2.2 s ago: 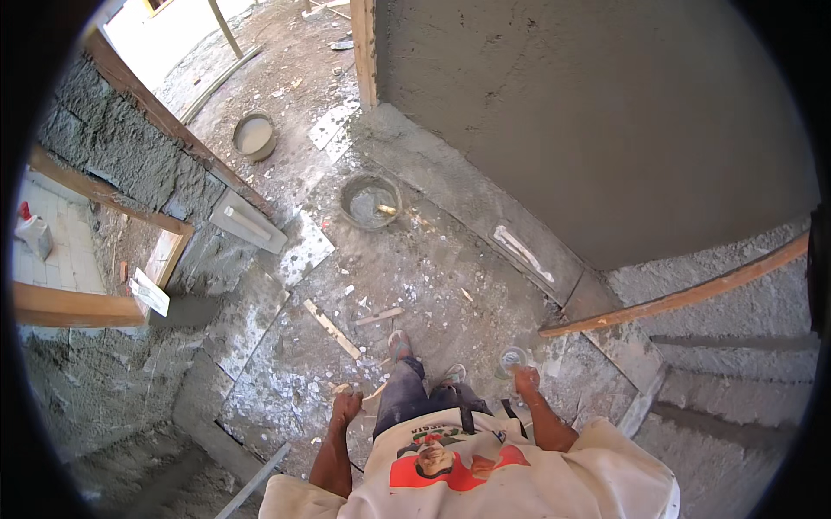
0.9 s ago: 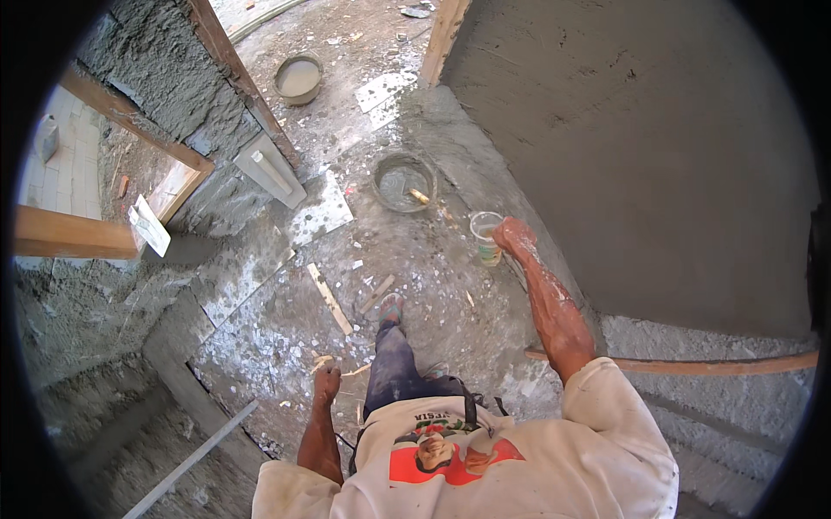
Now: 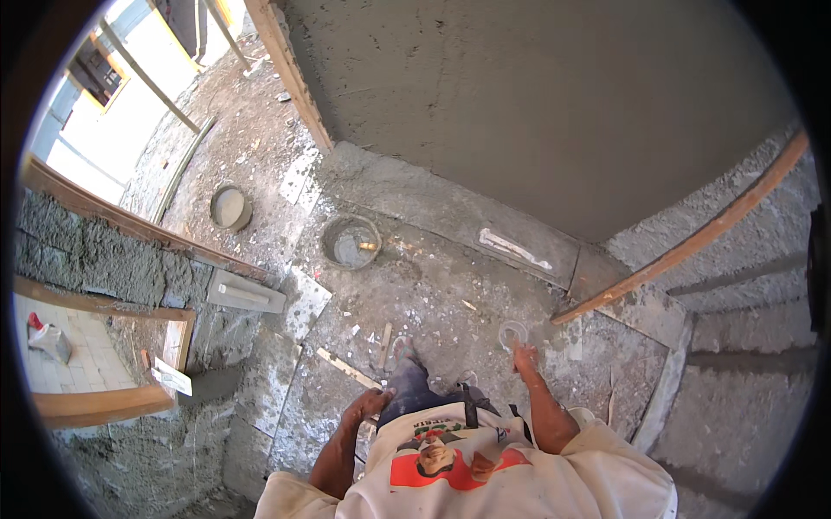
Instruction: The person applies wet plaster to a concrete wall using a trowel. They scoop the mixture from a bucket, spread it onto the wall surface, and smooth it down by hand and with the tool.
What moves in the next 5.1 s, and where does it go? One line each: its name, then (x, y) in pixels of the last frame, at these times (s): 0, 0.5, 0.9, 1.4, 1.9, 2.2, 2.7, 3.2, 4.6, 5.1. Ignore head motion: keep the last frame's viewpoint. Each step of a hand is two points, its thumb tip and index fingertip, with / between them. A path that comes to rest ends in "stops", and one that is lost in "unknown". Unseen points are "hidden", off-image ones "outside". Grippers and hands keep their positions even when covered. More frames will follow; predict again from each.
small clear plastic cup: (513, 336) (541, 436) (578, 425) hidden hidden hidden hidden hidden hidden hidden
pointed trowel with wooden handle: (360, 245) (360, 245) (360, 245) (360, 245) (360, 245) (360, 245) (360, 245) (360, 245) (347, 239) (356, 223)
left hand: (381, 402)/(377, 411) (406, 426)/(394, 422) (420, 429)/(402, 430) (425, 417)/(416, 424) (362, 293)/(360, 300) (300, 209)/(303, 218) (305, 212)/(306, 221) (345, 292)/(344, 300) (313, 245)/(316, 248) (320, 233)/(323, 236)
right hand: (495, 357)/(499, 358) (543, 438)/(538, 440) (543, 434)/(539, 435) (496, 380)/(501, 377) (456, 278)/(465, 275) (431, 242)/(441, 240) (416, 238)/(423, 237) (385, 258)/(385, 254) (361, 240)/(366, 236) (376, 217)/(379, 213)

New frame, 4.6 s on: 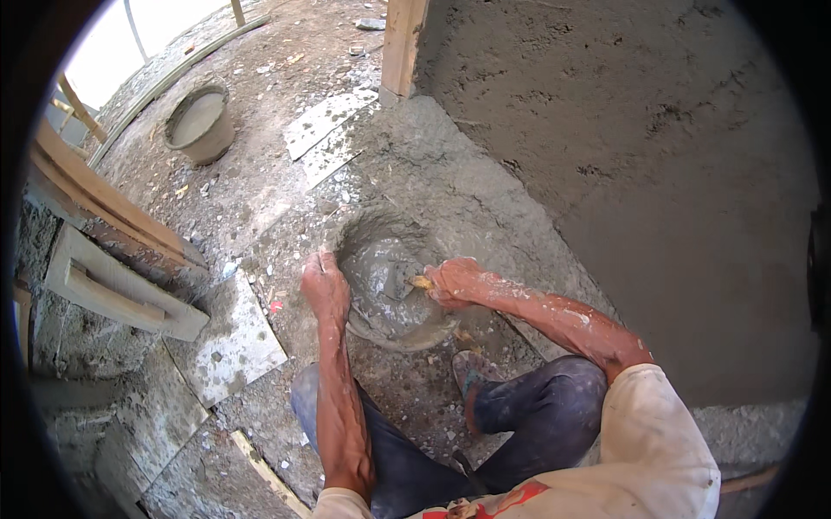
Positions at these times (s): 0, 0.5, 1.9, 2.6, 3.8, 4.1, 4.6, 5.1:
mortar-caked bucket with wire handle: (393, 279) (412, 279) (390, 282) (402, 286) (397, 286) (405, 286) (408, 285) (418, 279)
pointed trowel with wooden handle: (408, 282) (454, 257) (404, 259) (422, 287) (397, 288) (425, 249) (416, 312) (420, 256)
left hand: (324, 251)/(327, 260) (353, 235)/(354, 245) (320, 260)/(326, 271) (332, 257)/(336, 265) (332, 257)/(338, 266) (344, 260)/(347, 265) (341, 261)/(346, 269) (354, 262)/(356, 272)
right hand: (429, 288)/(441, 283) (491, 262)/(497, 256) (437, 277)/(441, 271) (451, 301)/(450, 292) (414, 300)/(423, 309) (448, 269)/(449, 260) (441, 319)/(440, 314) (438, 279)/(443, 276)

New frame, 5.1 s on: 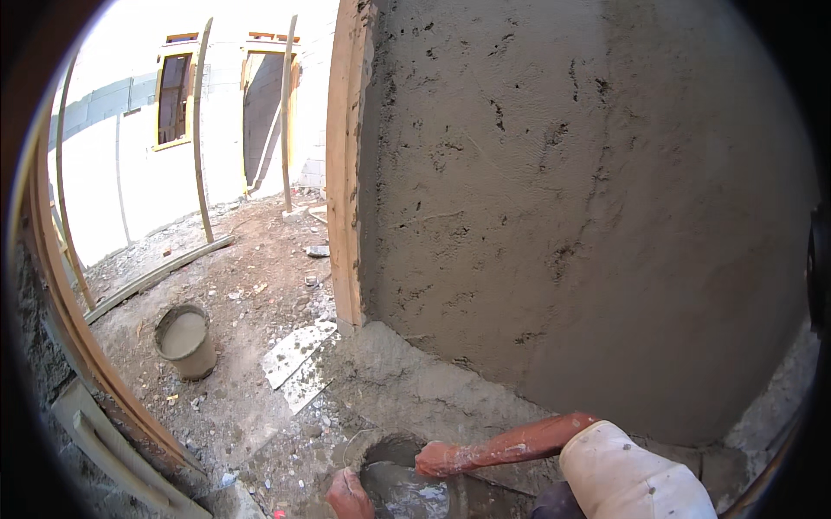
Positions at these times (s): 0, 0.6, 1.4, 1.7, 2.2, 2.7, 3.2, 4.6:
mortar-caked bucket with wire handle: (405, 477) (400, 487) (395, 487) (396, 485) (391, 489) (401, 487) (383, 490) (389, 486)
pointed trowel with wooden handle: (406, 461) (421, 503) (402, 473) (420, 504) (413, 487) (428, 512) (410, 500) (416, 506)
left hand: (347, 473)/(351, 481) (340, 472)/(346, 477) (336, 468)/(340, 473) (336, 470)/(341, 475) (330, 471)/(338, 479) (346, 466)/(350, 471) (311, 470)/(323, 476) (324, 465)/(328, 466)
right hand: (428, 475)/(431, 471) (439, 518)/(443, 518) (440, 485)/(434, 480) (449, 497)/(444, 491) (447, 488)/(442, 479) (452, 516)/(451, 509) (450, 506)/(452, 497) (454, 507)/(459, 498)

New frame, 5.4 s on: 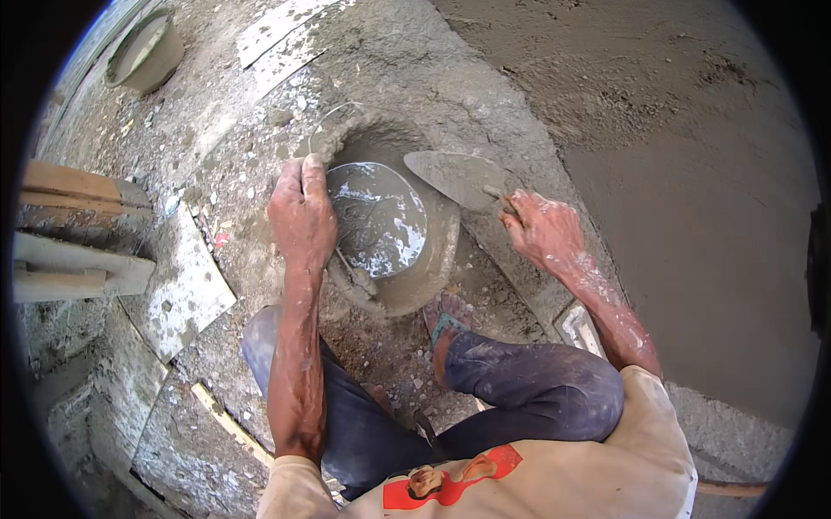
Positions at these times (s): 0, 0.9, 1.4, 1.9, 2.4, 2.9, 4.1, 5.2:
mortar-caked bucket with wire handle: (382, 217) (371, 215) (379, 217) (380, 226) (338, 218) (379, 214) (349, 213) (373, 221)
pointed trowel with wooden handle: (471, 183) (478, 234) (554, 151) (396, 269) (396, 190) (497, 135) (535, 58) (389, 267)
left hand: (311, 160)/(316, 166) (278, 169)/(289, 179) (311, 162)/(315, 169) (323, 171)/(327, 174) (241, 184)/(256, 194) (299, 166)/(307, 175) (248, 183)/(262, 187) (311, 167)/(316, 172)
right hand: (514, 210)/(521, 198) (535, 243)/(532, 253) (594, 210)/(599, 197) (427, 278)/(430, 261) (458, 199)/(460, 210) (533, 182)/(537, 173) (573, 84)/(574, 104) (423, 284)/(432, 267)

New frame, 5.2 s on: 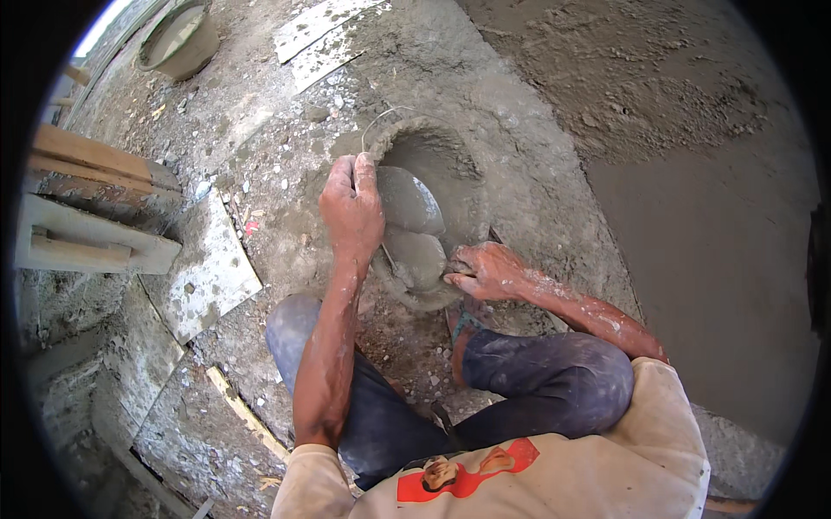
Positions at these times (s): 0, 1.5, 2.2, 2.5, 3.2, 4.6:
mortar-caked bucket with wire handle: (418, 213) (461, 220) (418, 230) (385, 298) hidden hidden
pointed trowel with wooden handle: (423, 261) (447, 234) (468, 237) (736, 282) hidden hidden
left hand: (365, 157)/(367, 163) (411, 181)/(405, 190) (351, 254)/(346, 240) (295, 357)/(274, 330) unknown
right hand: (456, 278)/(464, 264) (461, 260)/(468, 254) (508, 269)/(515, 258) (768, 305)/(747, 324) unknown

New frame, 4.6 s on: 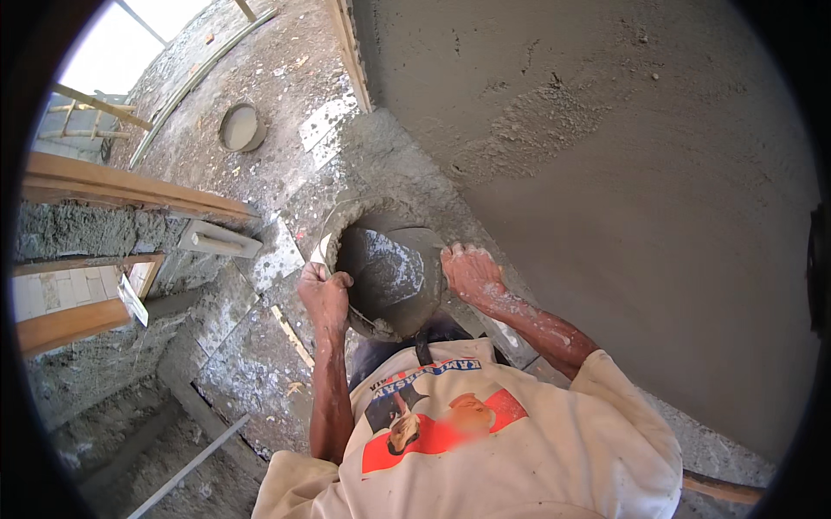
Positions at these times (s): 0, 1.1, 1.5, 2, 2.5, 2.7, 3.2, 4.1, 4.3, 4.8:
mortar-caked bucket with wire handle: (383, 270) (339, 311) (353, 294) (326, 297) (328, 307) (334, 292) (313, 287) (349, 258) (356, 245) (324, 262)
pointed trowel with wooden handle: (423, 244) (524, 122) (387, 290) (404, 266) (407, 251) (381, 273) (328, 315) (398, 226) (392, 240) (333, 281)
left hand: (342, 280)/(327, 279) (306, 332)/(288, 337) (316, 305)/(299, 303) (289, 314)/(266, 312) (298, 313)/(282, 309) (303, 298)/(285, 296) (284, 302)/(267, 299) (317, 284)/(300, 283) (325, 266)/(309, 262) (292, 296)/(271, 296)
right hand: (450, 271)/(451, 256) (535, 185)/(543, 182) (408, 307)/(415, 301) (443, 272)/(449, 280) (438, 288)/(449, 272) (399, 297)/(406, 292) (348, 328)/(357, 314) (429, 249)/(433, 240) (411, 267)/(414, 263) (366, 285)/(371, 279)

